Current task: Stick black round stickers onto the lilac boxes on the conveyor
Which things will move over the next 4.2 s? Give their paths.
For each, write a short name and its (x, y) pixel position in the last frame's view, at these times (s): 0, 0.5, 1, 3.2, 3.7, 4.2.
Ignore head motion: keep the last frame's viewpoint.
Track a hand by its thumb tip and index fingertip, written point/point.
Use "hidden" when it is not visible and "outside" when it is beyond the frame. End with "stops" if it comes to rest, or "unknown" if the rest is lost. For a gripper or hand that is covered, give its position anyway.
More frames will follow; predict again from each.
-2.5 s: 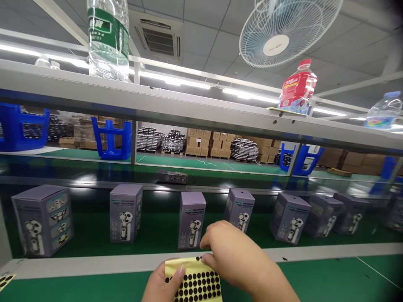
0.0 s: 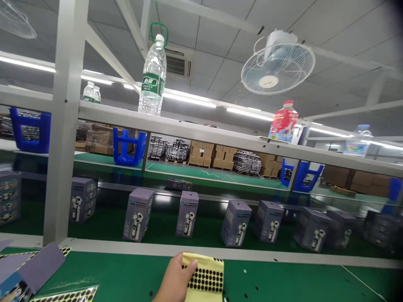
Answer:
folded yellow sheet of black round stickers: (204, 278) outside outside outside outside outside
left hand: (200, 256)/(198, 258) outside outside unknown

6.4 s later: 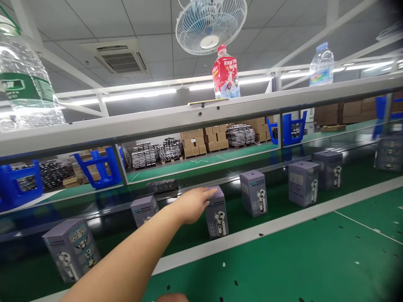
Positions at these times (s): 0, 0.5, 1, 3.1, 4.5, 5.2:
left hand: (210, 202)/(217, 190) (221, 206)/(232, 194) (222, 202)/(220, 180) (157, 257)/(160, 254) (164, 202)/(162, 203) (121, 261)/(125, 268)

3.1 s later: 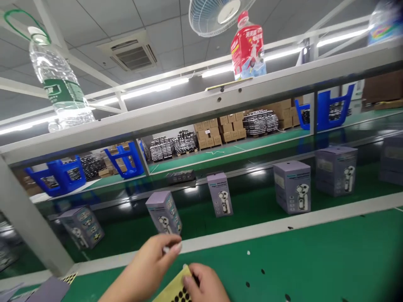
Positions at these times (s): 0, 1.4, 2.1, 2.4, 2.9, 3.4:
folded yellow sheet of black round stickers: (178, 293) outside outside (175, 297) (177, 291) (179, 286)
left hand: (184, 240)/(186, 238) (186, 192)/(184, 192) (154, 241)/(158, 246) (187, 191)/(190, 194) (209, 187)/(207, 189) (165, 244)/(169, 241)
right hand: (183, 277)/(182, 285) (183, 290)/(179, 296) (182, 286)/(180, 297) (184, 289)/(181, 286) unknown

